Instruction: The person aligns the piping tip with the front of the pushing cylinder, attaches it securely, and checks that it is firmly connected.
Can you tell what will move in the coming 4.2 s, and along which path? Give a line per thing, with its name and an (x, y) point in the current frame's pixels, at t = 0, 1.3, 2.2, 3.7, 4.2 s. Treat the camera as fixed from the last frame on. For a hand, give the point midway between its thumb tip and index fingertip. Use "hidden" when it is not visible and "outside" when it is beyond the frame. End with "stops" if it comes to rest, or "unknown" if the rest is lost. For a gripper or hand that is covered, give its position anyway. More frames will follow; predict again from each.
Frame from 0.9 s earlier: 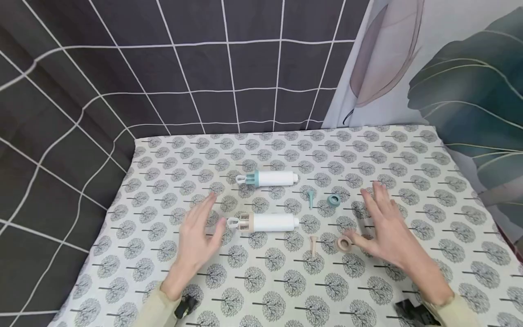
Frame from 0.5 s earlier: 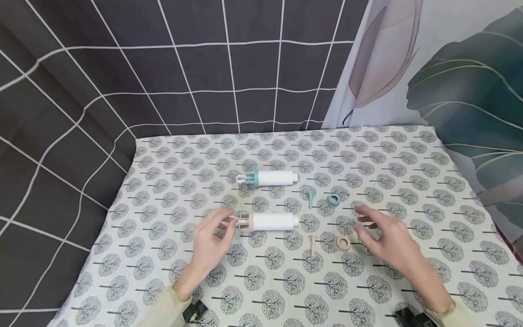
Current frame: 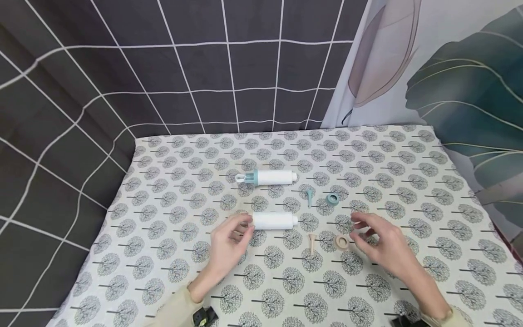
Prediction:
left hand: (256, 225) (303, 239) (316, 237) (319, 240) (320, 243)
right hand: (356, 228) (353, 237) (351, 241) (343, 245) (344, 244)

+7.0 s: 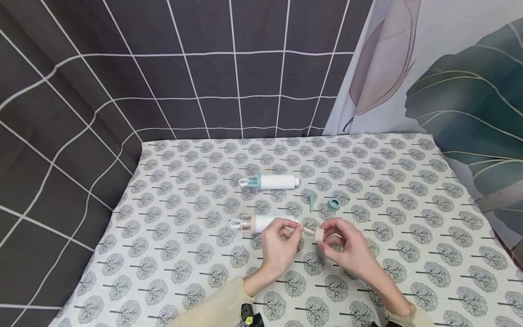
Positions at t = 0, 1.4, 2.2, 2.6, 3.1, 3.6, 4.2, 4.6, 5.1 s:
slender beige piping tip: (309, 232) (319, 235) stops
left hand: (305, 227) (310, 233) (312, 237) (313, 239) (310, 238) (307, 237) (283, 220) (280, 217) (277, 219)
right hand: (323, 241) (315, 236) stops

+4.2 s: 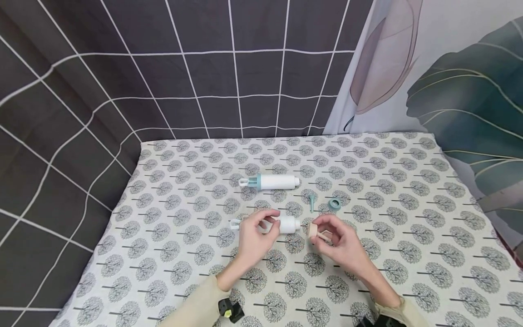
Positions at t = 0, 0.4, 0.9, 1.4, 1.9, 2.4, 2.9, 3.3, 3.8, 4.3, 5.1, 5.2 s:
left hand: (283, 221) (280, 218) (277, 220) (277, 224) (278, 227) (278, 227) (277, 228) (279, 231) stops
right hand: (317, 236) (318, 236) (317, 237) (317, 236) (317, 236) (316, 236) (317, 236) (314, 236) (311, 238) stops

